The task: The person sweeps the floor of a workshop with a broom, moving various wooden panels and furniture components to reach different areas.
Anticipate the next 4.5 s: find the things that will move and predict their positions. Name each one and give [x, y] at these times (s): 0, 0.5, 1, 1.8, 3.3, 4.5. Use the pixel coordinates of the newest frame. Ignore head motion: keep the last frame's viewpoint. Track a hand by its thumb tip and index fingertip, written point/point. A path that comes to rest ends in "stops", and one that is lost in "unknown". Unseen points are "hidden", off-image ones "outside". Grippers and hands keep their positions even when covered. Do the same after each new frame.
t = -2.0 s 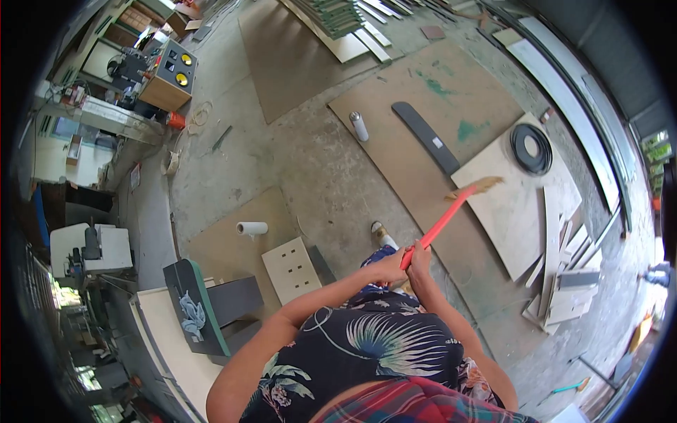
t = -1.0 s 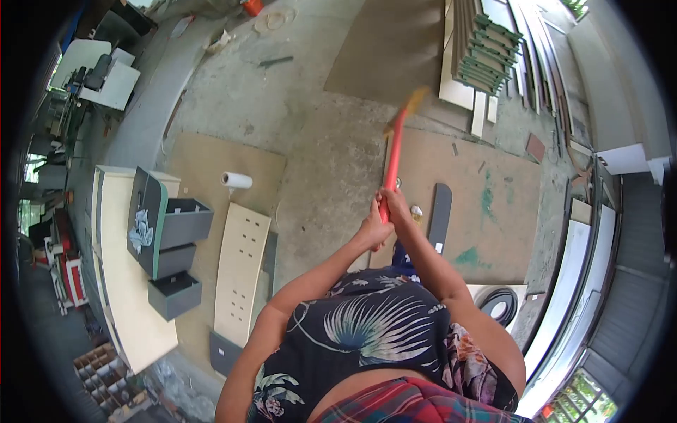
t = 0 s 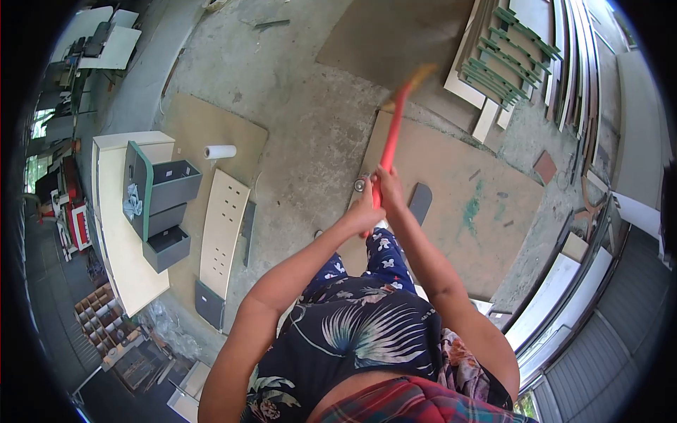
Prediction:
red-handled straw broom: [392, 137] [448, 163] [414, 151] [438, 220] [305, 130] [246, 18]
left hand: [380, 212]/[367, 179] [424, 208]/[416, 187] [412, 227]/[395, 195] [408, 282]/[404, 256] [297, 223]/[302, 216] [237, 46]/[237, 51]
right hand: [379, 167]/[380, 167] [430, 179]/[428, 183] [409, 184]/[409, 186] [418, 245]/[416, 247] [314, 166]/[317, 163] [256, 43]/[256, 45]

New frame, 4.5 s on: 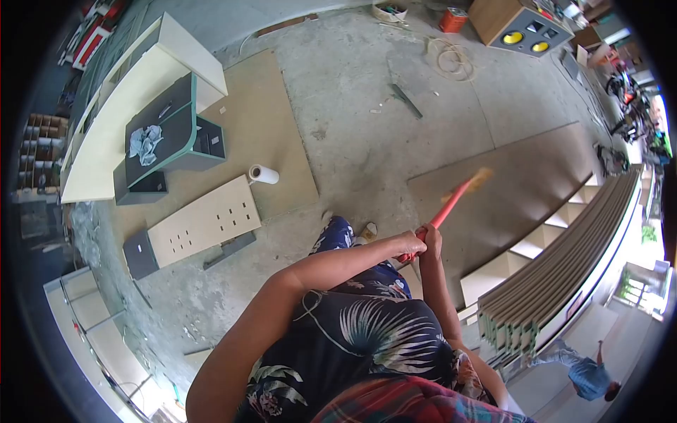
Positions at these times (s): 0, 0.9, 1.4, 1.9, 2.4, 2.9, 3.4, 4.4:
red-handled straw broom: [449, 206] [400, 87] [400, 50] [469, 70] [413, 34] [397, 40] [377, 19] [329, 16]
left hand: [424, 250]/[419, 254] [400, 136]/[397, 138] [452, 90]/[451, 94] [473, 84]/[472, 85] [454, 72]/[453, 76] [417, 49]/[415, 52] [398, 39]/[398, 43] [371, 51]/[360, 55]
right hand: [425, 225]/[423, 227] [387, 127]/[390, 128] [423, 84]/[419, 82] [458, 91]/[458, 93] [427, 65]/[428, 66] [403, 67]/[403, 69] [383, 43]/[385, 44] [345, 27]/[345, 28]

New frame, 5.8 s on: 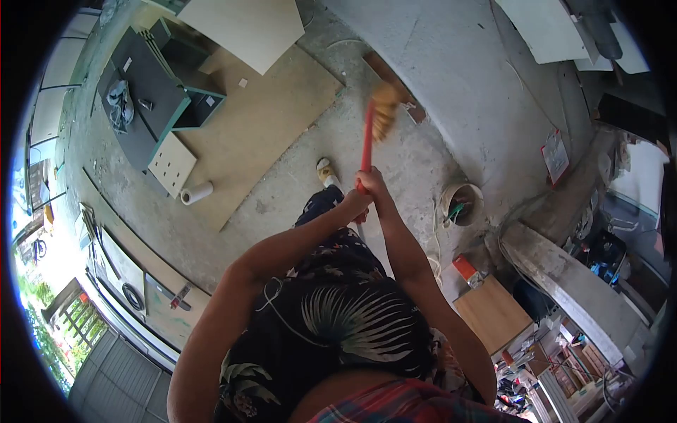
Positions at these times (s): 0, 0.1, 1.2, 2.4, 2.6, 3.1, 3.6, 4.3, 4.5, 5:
red-handled straw broom: [368, 137] [352, 113] [418, 54] [285, 228] [290, 232] [221, 281] [226, 229] [188, 199] [188, 172] [203, 154]
left hand: [371, 201]/[366, 206] [373, 190]/[367, 194] [440, 120]/[446, 132] [311, 273]/[322, 262] [310, 268]/[321, 258] [310, 280]/[319, 267] [292, 254]/[298, 245] [282, 238]/[289, 232] [280, 233]/[287, 226] [285, 218]/[293, 213]
right hand: [357, 176]/[357, 177] [352, 160]/[353, 154] [427, 78]/[429, 83] [307, 229]/[313, 229] [318, 237]/[322, 235] [236, 276]/[238, 274] [241, 235]/[244, 234] [197, 200]/[202, 200] [201, 166]/[206, 166] [215, 151]/[221, 155]

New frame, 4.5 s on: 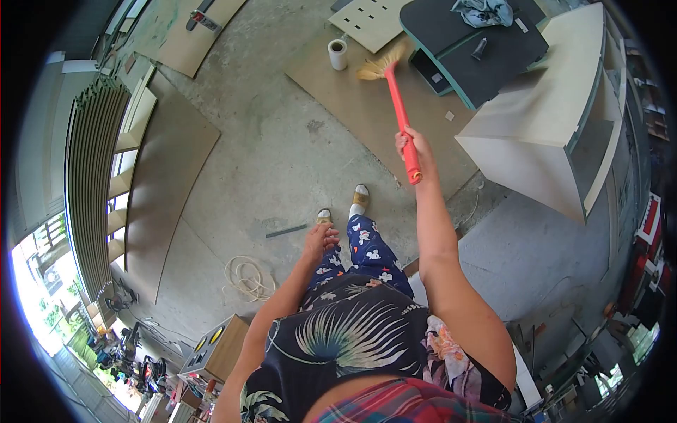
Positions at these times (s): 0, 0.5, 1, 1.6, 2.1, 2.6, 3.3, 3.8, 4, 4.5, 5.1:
red-handled straw broom: [399, 108] [429, 158] [433, 209] [413, 230] [396, 260] [445, 299] [471, 301] [508, 277] [510, 285] [488, 270] [496, 296]
left hand: [328, 224]/[332, 225] [342, 227]/[345, 229] [334, 243]/[335, 242] [323, 262]/[324, 260] [369, 276]/[367, 272] [389, 285]/[385, 283] [449, 313]/[443, 309] [498, 332]/[492, 327] [493, 344]/[489, 334] [492, 321]/[486, 312] [477, 339]/[472, 333]
right hand: [405, 129]/[403, 135] [429, 177]/[424, 184] [424, 220]/[421, 224] [410, 253]/[409, 255] [395, 291]/[394, 287] [429, 337]/[432, 327] [456, 338]/[462, 326] [495, 295]/[496, 292] [491, 311]/[493, 306] [477, 279]/[474, 280] [497, 322]/[495, 319]

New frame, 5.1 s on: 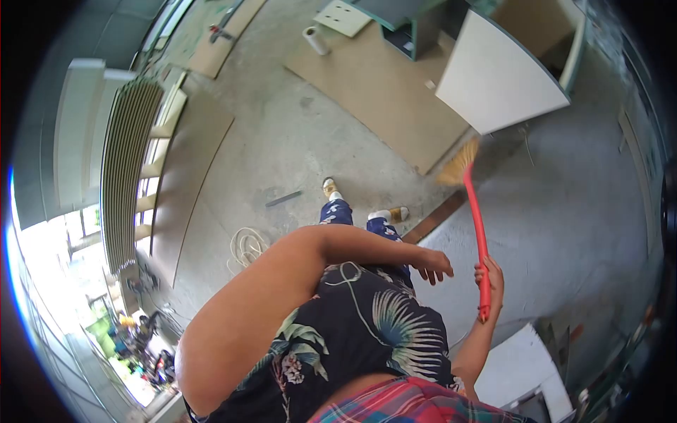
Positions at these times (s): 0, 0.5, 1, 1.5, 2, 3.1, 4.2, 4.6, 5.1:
red-handled straw broom: [476, 217] [461, 202] [274, 147] [226, 107] [208, 65] [165, 65] [158, 90] [152, 72] [145, 63]
left hand: [452, 275]/[449, 273] [414, 234]/[417, 235] [300, 188]/[306, 187] [246, 117]/[256, 118] [226, 60]/[232, 62] [172, 50]/[176, 49] [158, 77]/[164, 76] [156, 75]/[162, 76] [151, 66]/[156, 67]
right hand: [486, 257]/[484, 255] [457, 225]/[458, 228] [297, 167]/[296, 170] [241, 109]/[243, 110] [220, 60]/[222, 61] [173, 50]/[174, 54] [163, 75]/[163, 75] [155, 63]/[156, 63] [149, 56]/[150, 57]

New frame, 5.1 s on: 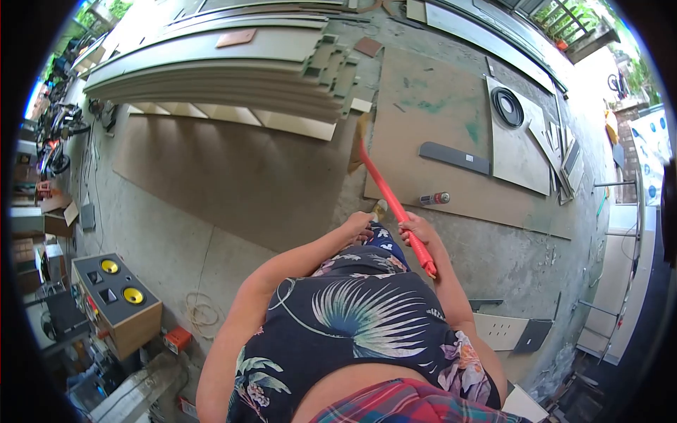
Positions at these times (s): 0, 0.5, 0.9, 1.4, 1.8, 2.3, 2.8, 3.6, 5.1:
red-handled straw broom: [385, 192] [423, 130] [392, 84] [409, 50] [421, 53] [447, 60] [465, 46] [426, 39] [406, 94]
left hand: [374, 217]/[371, 220] [425, 160]/[421, 166] [433, 117]/[431, 118] [426, 80]/[423, 83] [445, 69]/[444, 70] [482, 71]/[478, 84] [433, 52]/[434, 59] [403, 41]/[403, 46] [374, 121]/[376, 127]
right hand: [400, 226]/[397, 216] [425, 153]/[426, 153] [404, 104]/[402, 105] [405, 75]/[407, 74] [422, 71]/[422, 72] [471, 74]/[465, 75] [474, 62]/[475, 62] [443, 45]/[448, 46] [424, 104]/[426, 108]

